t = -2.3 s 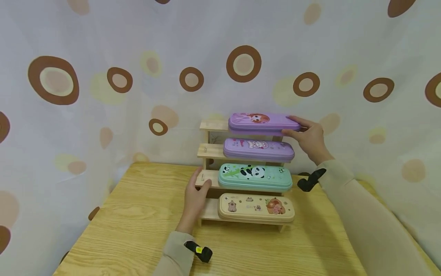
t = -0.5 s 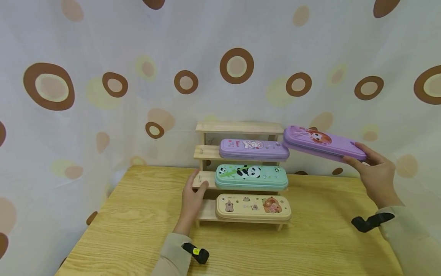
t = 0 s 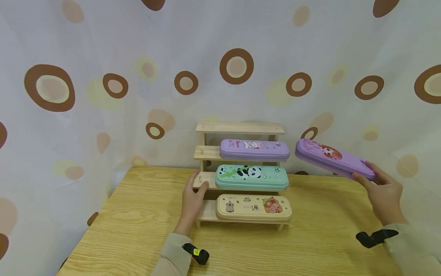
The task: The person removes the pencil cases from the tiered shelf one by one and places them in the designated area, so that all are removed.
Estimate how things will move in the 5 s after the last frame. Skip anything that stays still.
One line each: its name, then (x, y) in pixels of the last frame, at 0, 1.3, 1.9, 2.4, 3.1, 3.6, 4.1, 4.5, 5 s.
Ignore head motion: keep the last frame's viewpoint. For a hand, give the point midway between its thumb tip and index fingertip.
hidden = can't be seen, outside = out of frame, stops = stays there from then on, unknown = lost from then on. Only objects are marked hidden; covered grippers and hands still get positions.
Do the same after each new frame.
purple pencil case with cartoon girl: (334, 159) (324, 182) stops
right hand: (361, 167) (346, 186) (347, 185) (344, 179) (325, 164) (308, 157) (292, 150) (282, 150) (277, 148)

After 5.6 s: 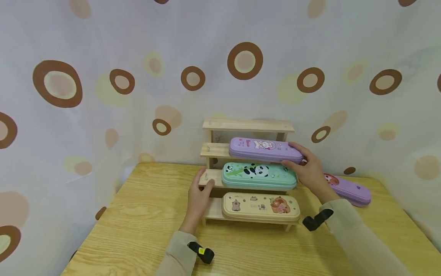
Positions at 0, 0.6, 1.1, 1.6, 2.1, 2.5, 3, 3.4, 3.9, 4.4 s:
lavender pencil case with white cartoon animal: (265, 150) (277, 154) (290, 159) (307, 166) (327, 175) (342, 183) (342, 194) (338, 200) (337, 204) (336, 205)
right hand: (288, 150) (300, 156) (314, 161) (331, 169) (352, 180) (367, 189) (365, 200) (360, 204) (359, 207) (357, 208)

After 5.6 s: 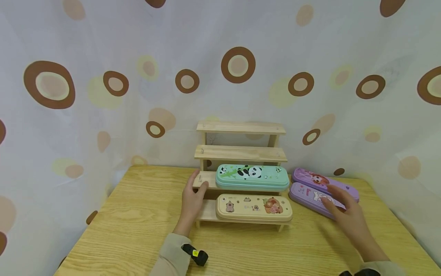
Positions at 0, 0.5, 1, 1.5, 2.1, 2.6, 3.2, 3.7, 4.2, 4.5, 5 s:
mint green panda pencil case: (252, 176) (252, 176) (252, 176) (252, 176) (253, 177) (257, 180) (268, 181) (284, 185) (303, 189) (315, 194) (333, 201)
right hand: (325, 190) (305, 183) (290, 179) (279, 177) (274, 176) (279, 179) (291, 182) (308, 187) (329, 192) (340, 198) (360, 207)

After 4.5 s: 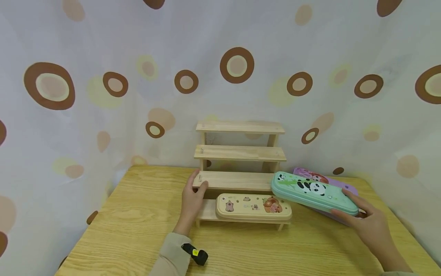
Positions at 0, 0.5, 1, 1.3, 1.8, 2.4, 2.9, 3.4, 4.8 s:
mint green panda pencil case: (314, 193) (332, 201) (334, 212) (330, 216) (327, 219) stops
right hand: (339, 197) (358, 206) (359, 216) (352, 217) (348, 223) (347, 224) (342, 212) (327, 206) (283, 200)

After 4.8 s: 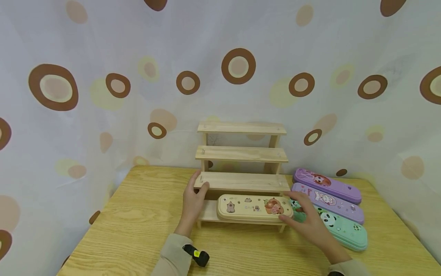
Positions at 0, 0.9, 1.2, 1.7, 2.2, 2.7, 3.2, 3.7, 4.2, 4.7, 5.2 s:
cream cartoon pencil case: (255, 207) (255, 207) (256, 208) (267, 212) (279, 213) (301, 217) (320, 221) (339, 234) (345, 244) (337, 250) hidden
right hand: (284, 201) (271, 207) (273, 209) (284, 212) (297, 213) (317, 218) (336, 223) (357, 233) (364, 241) (357, 247) unknown

